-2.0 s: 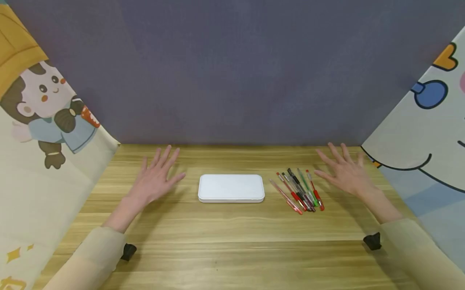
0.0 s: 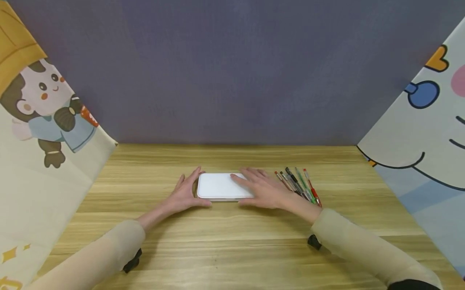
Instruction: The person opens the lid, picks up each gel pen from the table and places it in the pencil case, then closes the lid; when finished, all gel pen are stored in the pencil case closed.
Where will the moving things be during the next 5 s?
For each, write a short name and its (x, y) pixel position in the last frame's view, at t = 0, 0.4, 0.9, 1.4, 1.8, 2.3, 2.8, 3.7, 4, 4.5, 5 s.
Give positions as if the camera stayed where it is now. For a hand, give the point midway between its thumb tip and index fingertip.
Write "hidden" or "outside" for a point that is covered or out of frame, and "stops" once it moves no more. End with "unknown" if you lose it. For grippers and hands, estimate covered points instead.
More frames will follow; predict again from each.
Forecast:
white plastic pencil case: (230, 187) (229, 187) (230, 187) (229, 186) (229, 186) (229, 185) (230, 181) (232, 175) stops
right hand: (236, 191) (235, 191) (236, 191) (236, 190) (236, 189) (237, 183) (241, 164) (246, 151) (246, 152) (241, 152) (239, 150)

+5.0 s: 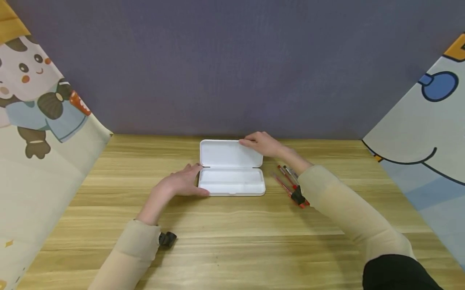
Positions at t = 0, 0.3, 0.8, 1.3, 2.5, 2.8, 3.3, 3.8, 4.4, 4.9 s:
white plastic pencil case: (232, 169) (232, 170) (229, 178) stops
red gel pen: (320, 183) (320, 183) (320, 183) (320, 183) (317, 200) (317, 200) (320, 199) (319, 191) (296, 174) (254, 170)
right hand: (242, 143) (244, 143) (270, 147) (304, 165) (315, 186) (315, 188) (319, 188) (319, 181) (297, 168) (254, 166)

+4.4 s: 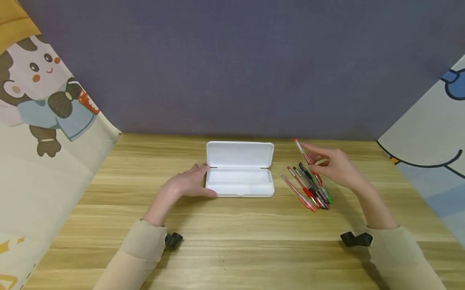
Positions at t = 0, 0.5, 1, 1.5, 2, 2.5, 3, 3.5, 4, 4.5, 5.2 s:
red gel pen: (309, 162) (267, 160) (245, 166) (244, 170) (244, 173) stops
right hand: (308, 157) (265, 157) (241, 165) (240, 171) (237, 175) (235, 177) (246, 170) (279, 166) (312, 166) (317, 173) (316, 180)

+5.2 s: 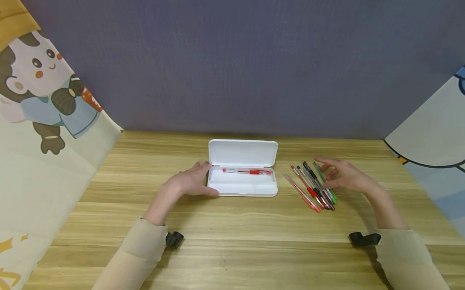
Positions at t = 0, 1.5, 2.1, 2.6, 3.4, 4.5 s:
green gel pen: (325, 184) (326, 170) (308, 155) (275, 154) (247, 164) (247, 177)
right hand: (321, 174) (325, 161) (309, 147) (274, 147) (242, 161) (243, 171)

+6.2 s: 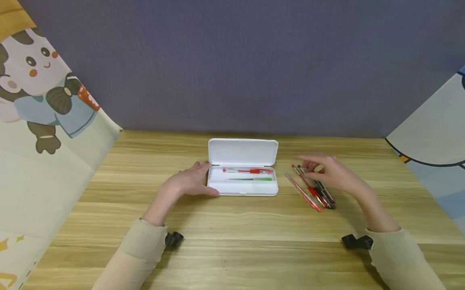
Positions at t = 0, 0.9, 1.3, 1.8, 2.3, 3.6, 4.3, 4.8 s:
black gel pen: (316, 181) (316, 181) (320, 182) (326, 184) (328, 176) (279, 153) (254, 159) (254, 161)
right hand: (303, 168) (318, 174) (319, 176) (324, 177) (325, 170) (278, 146) (247, 153) (245, 159)

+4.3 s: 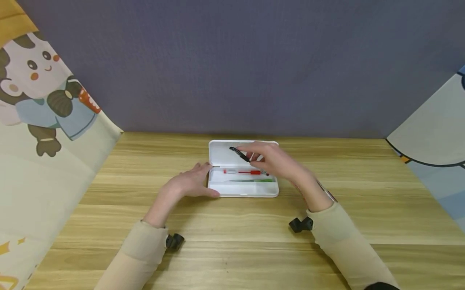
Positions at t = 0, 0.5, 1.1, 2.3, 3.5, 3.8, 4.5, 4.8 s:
black gel pen: (252, 163) (252, 165) (250, 172) stops
clear gel pen with dark purple cap: (323, 190) (323, 190) (323, 190) (323, 190) (323, 190) (323, 190) (325, 182) (326, 180)
right hand: (245, 156) (244, 163) (246, 169) (268, 168) (318, 169) (317, 175) stops

